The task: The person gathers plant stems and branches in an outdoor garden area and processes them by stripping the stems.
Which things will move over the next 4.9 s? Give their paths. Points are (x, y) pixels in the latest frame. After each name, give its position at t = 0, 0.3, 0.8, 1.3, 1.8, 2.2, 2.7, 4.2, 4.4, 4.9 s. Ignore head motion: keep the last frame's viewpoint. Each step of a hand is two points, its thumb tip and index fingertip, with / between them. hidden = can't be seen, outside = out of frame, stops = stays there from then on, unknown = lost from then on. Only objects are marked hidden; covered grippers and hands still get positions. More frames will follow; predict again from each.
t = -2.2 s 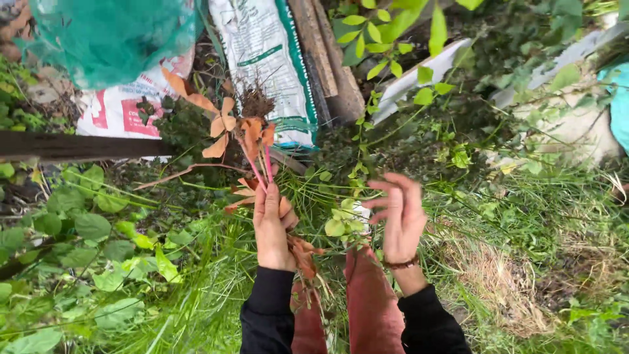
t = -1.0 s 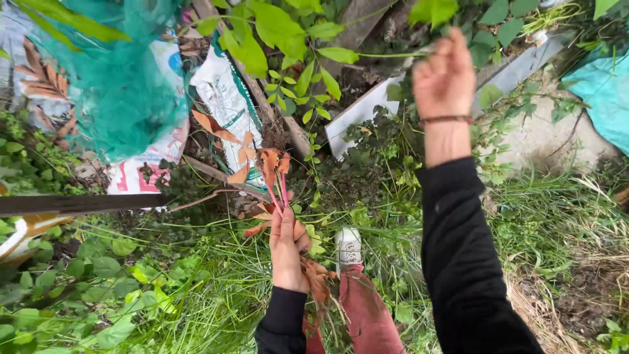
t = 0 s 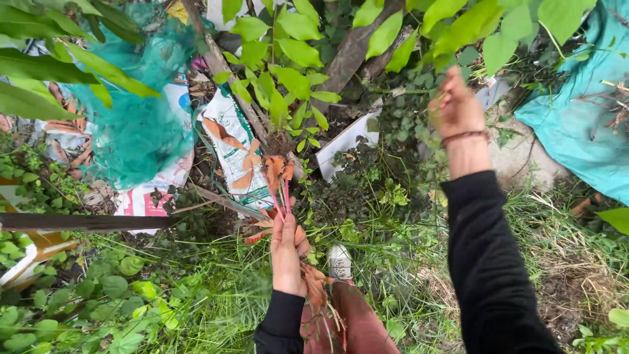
bunch of pink stems with roots and dried orange leaves: (281, 200) (271, 201) (245, 195) (225, 199) (233, 205) (155, 259) outside outside outside outside
left hand: (289, 217)/(292, 199) (277, 220)/(284, 203) (252, 218)/(259, 197) (235, 224)/(242, 199) (246, 227)/(256, 215) (170, 274)/(186, 246) outside/(158, 342) outside outside outside
right hand: (451, 74)/(453, 71) (453, 9)/(457, 13) (465, 57)/(465, 48) outside outside (397, 23)/(388, 21) (348, 153)/(342, 136) outside/(218, 351) (229, 348)/(221, 332) (172, 304)/(164, 284)

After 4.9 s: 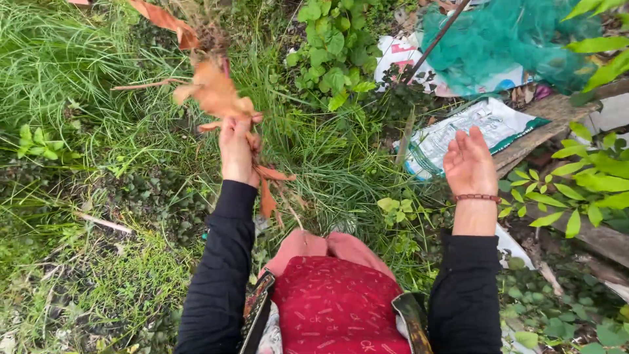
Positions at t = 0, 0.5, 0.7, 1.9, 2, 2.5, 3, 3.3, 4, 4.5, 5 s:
bunch of pink stems with roots and dried orange leaves: (226, 98) (258, 95) (312, 122) (348, 141) (346, 141) (343, 133) (334, 118) (317, 115) (332, 110) (334, 105) (291, 117)
long weathered bamboo slat: (405, 138) (405, 138) (405, 138) (402, 147) (401, 148) (417, 144) (427, 128) (456, 141) (486, 133) (503, 101) (493, 107)
left hand: (246, 117)/(244, 104) (270, 110)/(272, 99) (317, 142)/(321, 135) (353, 151)/(353, 149) (351, 152)/(351, 150) (345, 143)/(346, 143) (336, 137)/(342, 135) (326, 139)/(330, 129) (343, 134)/(343, 134) (343, 125)/(344, 120) (307, 132)/(307, 127)
right hand: (468, 139)/(474, 129) (489, 158)/(495, 150) (477, 167)/(481, 161) (396, 181)/(400, 181) (395, 179)/(400, 179) (409, 184)/(412, 180) (424, 154)/(418, 154) (448, 178)/(446, 180) (450, 209)/(453, 205) (471, 168)/(468, 161) (462, 158)/(473, 158)

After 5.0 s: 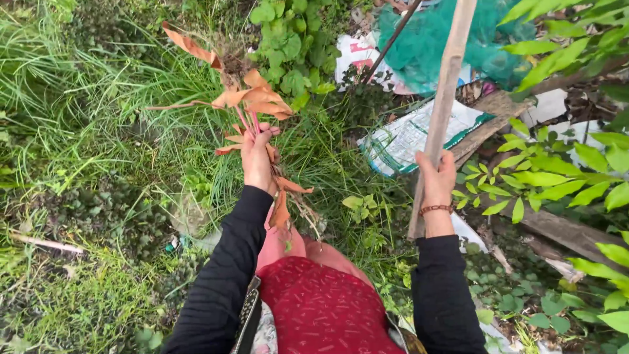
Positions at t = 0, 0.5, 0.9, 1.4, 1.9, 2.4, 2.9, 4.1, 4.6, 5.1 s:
bunch of pink stems with roots and dried orange leaves: (249, 118) (240, 115) (225, 118) (238, 117) (302, 103) (303, 92) (286, 92) (260, 105) (224, 120) (146, 117)
long weathered bamboo slat: (443, 103) (409, 165) (383, 171) (358, 143) (363, 131) (364, 122) (376, 114) (368, 112) (365, 124) (219, 98)
left hand: (266, 134)/(266, 128) (257, 128)/(255, 123) (243, 132)/(241, 127) (253, 129)/(252, 124) (323, 116)/(314, 112) (321, 102)/(313, 99) (304, 99)/(295, 98) (269, 115)/(276, 117) (236, 131)/(245, 129) (162, 124)/(172, 121)
right hand: (419, 153)/(429, 153) (412, 195)/(406, 185) (389, 175)/(378, 171) (366, 144)/(357, 148) (369, 132)/(365, 131) (369, 120)/(365, 120) (385, 108)/(382, 111) (390, 102)/(373, 107) (380, 119)/(379, 119) (227, 87)/(210, 90)

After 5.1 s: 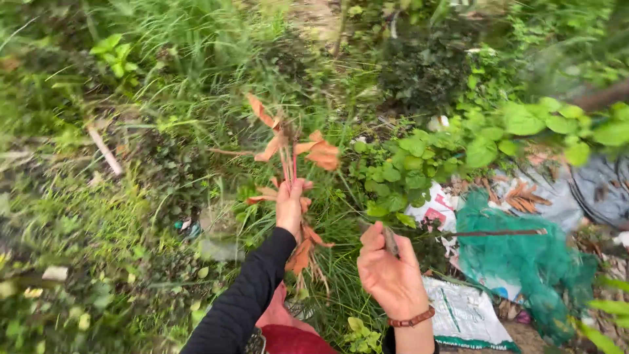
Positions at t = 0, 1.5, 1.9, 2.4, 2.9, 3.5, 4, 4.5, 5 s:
bunch of pink stems with roots and dried orange leaves: (290, 169) (60, 225) (85, 169) (73, 144) (20, 151) outside outside outside outside
long weathered bamboo slat: (383, 236) (134, 68) (137, 40) (117, 39) (62, 37) outside outside outside outside
left hand: (297, 183)/(303, 184) (80, 230)/(77, 213) (104, 154)/(93, 160) (91, 127)/(80, 136) (33, 130)/(24, 140) outside outside outside outside
right hand: (397, 236)/(380, 224) (200, 124)/(194, 124) (202, 76)/(199, 82) (185, 65)/(181, 72) (143, 65)/(137, 71) (20, 114)/(24, 120) outside outside (101, 156)/(107, 157)

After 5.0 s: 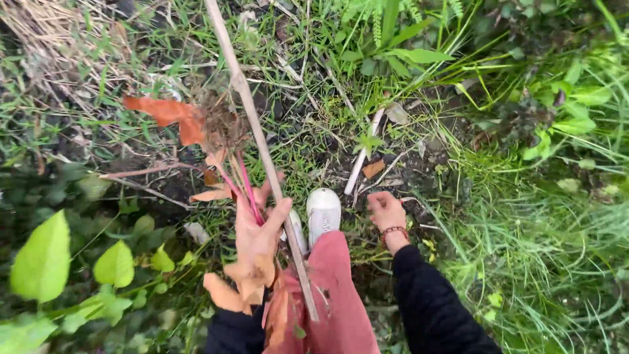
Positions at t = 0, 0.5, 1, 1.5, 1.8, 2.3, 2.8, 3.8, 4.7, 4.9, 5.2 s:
bunch of pink stems with roots and dried orange leaves: (247, 195) (245, 194) (242, 192) (234, 194) (223, 199) (230, 202) (221, 216) (204, 224) (139, 215) (101, 201) (5, 173)
long weathered bamboo slat: (259, 138) (250, 145) (239, 142) (219, 126) (213, 135) (219, 122) (195, 119) (183, 149) (104, 137) (71, 126) outside
short orange and white stick: (365, 150) (367, 156) (374, 158) (350, 166) (339, 112) (355, 128) (240, 60) (335, 18) (331, 118) (310, 119) (273, 88)
left hand: (287, 203)/(261, 174) (282, 203)/(261, 185) (276, 199)/(263, 197) (277, 206)/(257, 197) (270, 213)/(246, 203) (277, 229)/(249, 191) (276, 243)/(242, 200) (262, 249)/(219, 211) (207, 236)/(162, 198) (171, 223)/(124, 185) (81, 185)/(43, 151)
right hand: (370, 197)/(371, 197) (343, 182)/(354, 172) (363, 187)/(369, 180) (371, 226)/(375, 203) (348, 147)/(352, 136) (366, 169)/(371, 152) (292, 131)/(289, 105) (355, 106)/(360, 83) (358, 163)/(357, 157) (334, 163)/(336, 157) (299, 148)/(303, 142)

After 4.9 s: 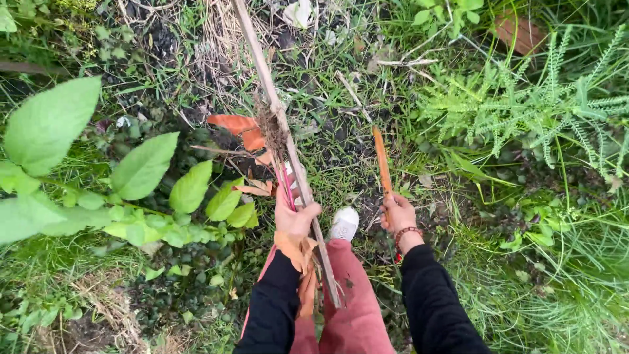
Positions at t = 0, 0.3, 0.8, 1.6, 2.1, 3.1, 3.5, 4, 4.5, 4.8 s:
bunch of pink stems with roots and dried orange leaves: (284, 180) (259, 153) (236, 141) (244, 127) (250, 126) (276, 141) (285, 147) (381, 207) outside outside
long weathered bamboo slat: (287, 138) (261, 106) (231, 93) (243, 79) (249, 76) (279, 96) (288, 94) (423, 91) outside outside
short orange and white stick: (383, 167) (375, 145) (333, 141) (315, 139) (329, 135) (403, 75) (376, 122) (542, 180) outside outside
left hand: (317, 206)/(296, 176) (295, 175)/(274, 147) (272, 158)/(252, 134) (278, 143)/(259, 120) (283, 145)/(263, 120) (311, 164)/(288, 136) (321, 175)/(296, 141) (432, 269)/(403, 203) outside outside
right hand: (386, 200)/(387, 195) (375, 185)/(376, 181) (338, 169)/(339, 170) (323, 162)/(325, 166) (337, 165)/(334, 168) (389, 113)/(386, 116) (378, 172)/(374, 170) (489, 307)/(507, 281) outside outside

